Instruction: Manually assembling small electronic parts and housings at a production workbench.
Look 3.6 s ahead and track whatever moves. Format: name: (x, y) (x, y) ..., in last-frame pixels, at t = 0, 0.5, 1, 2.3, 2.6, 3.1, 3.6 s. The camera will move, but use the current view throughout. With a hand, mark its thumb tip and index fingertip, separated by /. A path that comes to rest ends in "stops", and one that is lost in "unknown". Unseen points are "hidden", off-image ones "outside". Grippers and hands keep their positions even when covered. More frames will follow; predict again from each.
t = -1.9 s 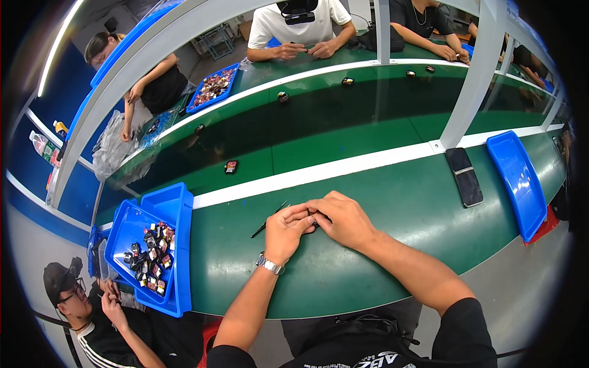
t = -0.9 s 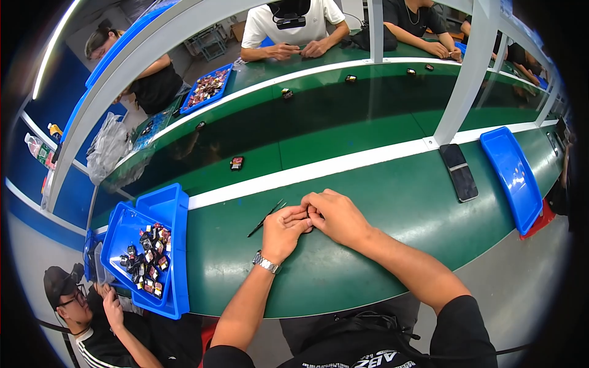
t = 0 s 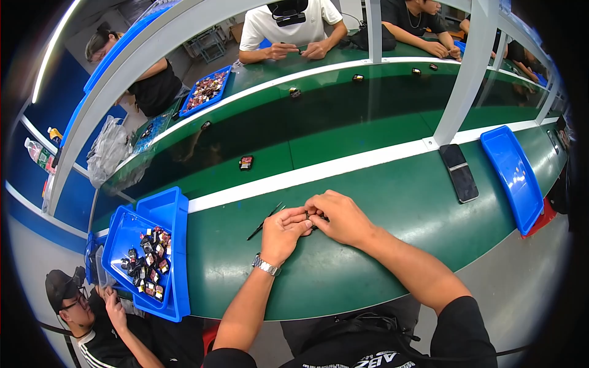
right hand: (313, 217)/(311, 209) (312, 218)/(311, 210) (315, 216)/(316, 210) (321, 220)/(323, 212) (322, 218)/(324, 212) (322, 221)/(323, 215) (322, 217)/(321, 208)

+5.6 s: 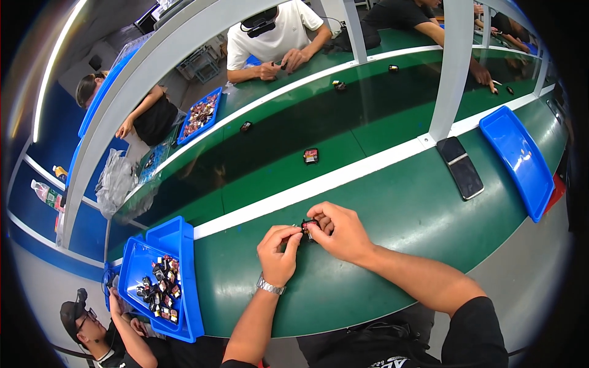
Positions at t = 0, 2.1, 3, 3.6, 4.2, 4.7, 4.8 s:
small black watch housing with red circuit board: (309, 228) (321, 245) (321, 245) (317, 236) stops
left hand: (299, 234)/(298, 229) (294, 246)/(292, 243) (300, 236)/(301, 231) (304, 243)/(303, 230) stops
right hand: (311, 226)/(312, 215) (326, 144)/(341, 133) (321, 235)/(321, 217) (321, 246)/(315, 229) (320, 236)/(320, 215) (319, 234)/(319, 216) (318, 236)/(317, 219)

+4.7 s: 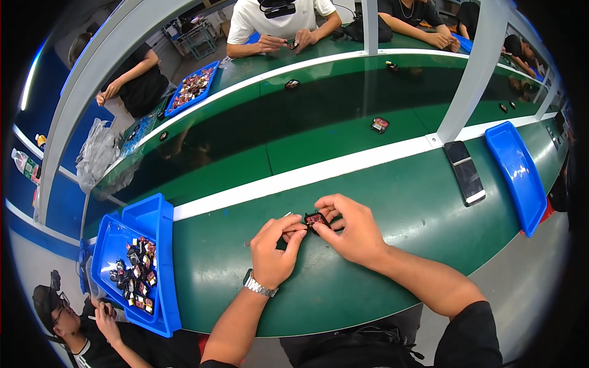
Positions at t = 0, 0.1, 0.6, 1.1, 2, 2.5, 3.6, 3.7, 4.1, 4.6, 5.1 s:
right hand: (316, 225)/(318, 206) (315, 227)/(316, 208) (311, 231)/(310, 213) (310, 234)/(309, 216) (313, 231)/(312, 213) (313, 232)/(313, 215) (314, 232)/(314, 217) (315, 232)/(316, 216) (308, 234)/(309, 217) (309, 233)/(310, 215) (312, 231)/(314, 211)

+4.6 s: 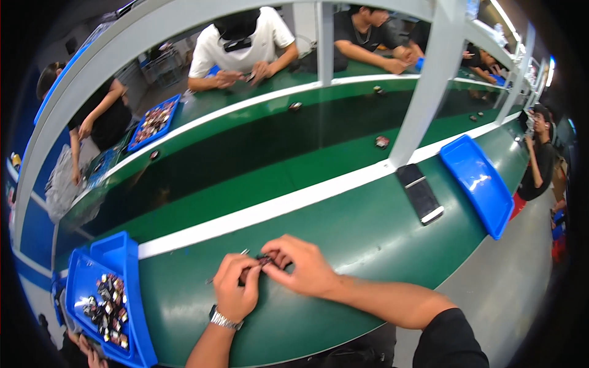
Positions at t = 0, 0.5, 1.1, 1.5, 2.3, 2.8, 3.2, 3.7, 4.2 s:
left hand: (257, 265)/(256, 263) (260, 266)/(257, 260) (259, 266)/(257, 261) (263, 267)/(260, 263) (256, 263)/(254, 261) (257, 264)/(257, 261) (258, 265)/(255, 262) (261, 266)/(260, 253) (263, 268)/(260, 250)

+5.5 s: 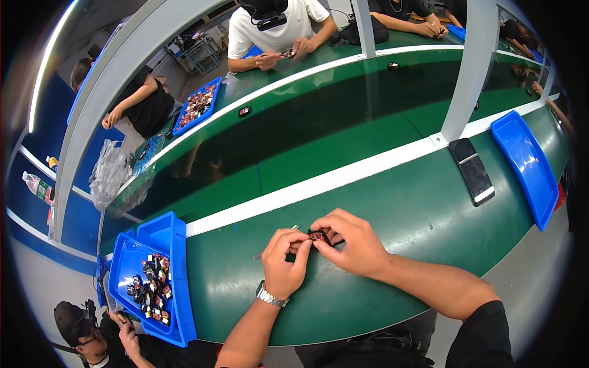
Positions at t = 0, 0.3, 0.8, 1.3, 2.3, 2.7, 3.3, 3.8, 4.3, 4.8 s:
small black watch housing with red circuit board: (318, 236) (319, 234) (318, 237) (319, 235) hidden hidden hidden hidden (328, 244) (329, 244)
left hand: (308, 241)/(304, 237) (308, 239)/(306, 236) (307, 242)/(311, 236) (306, 239)/(305, 237) (299, 238)/(297, 236) (309, 252)/(316, 248) (320, 261)/(334, 250) (321, 261)/(334, 253) (317, 261)/(333, 254) (316, 263)/(337, 250)
right hand: (319, 242)/(316, 228) (319, 239)/(318, 225) (319, 243)/(317, 227) (322, 237)/(320, 225) (319, 240)/(316, 233) (323, 241)/(317, 235) (328, 234)/(324, 229) (331, 242)/(323, 234) (333, 238)/(323, 230) (333, 237)/(326, 231)

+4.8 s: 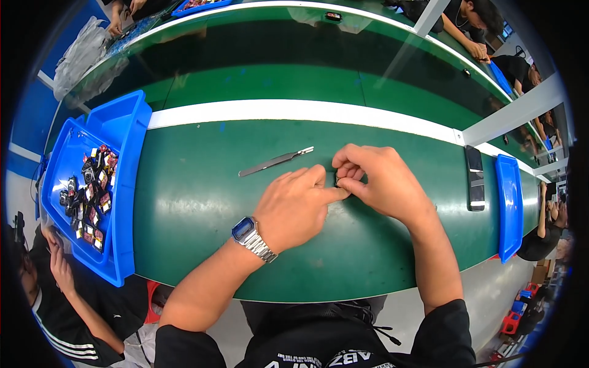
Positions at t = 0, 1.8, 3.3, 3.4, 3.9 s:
small black watch housing with red circuit board: (339, 183) (346, 179) (323, 166) stops
left hand: (314, 201)/(343, 194) (311, 201)/(344, 192) (298, 165)/(308, 152) stops
right hand: (348, 177)/(343, 167) (357, 179)/(357, 167) (329, 170)/(340, 160) stops

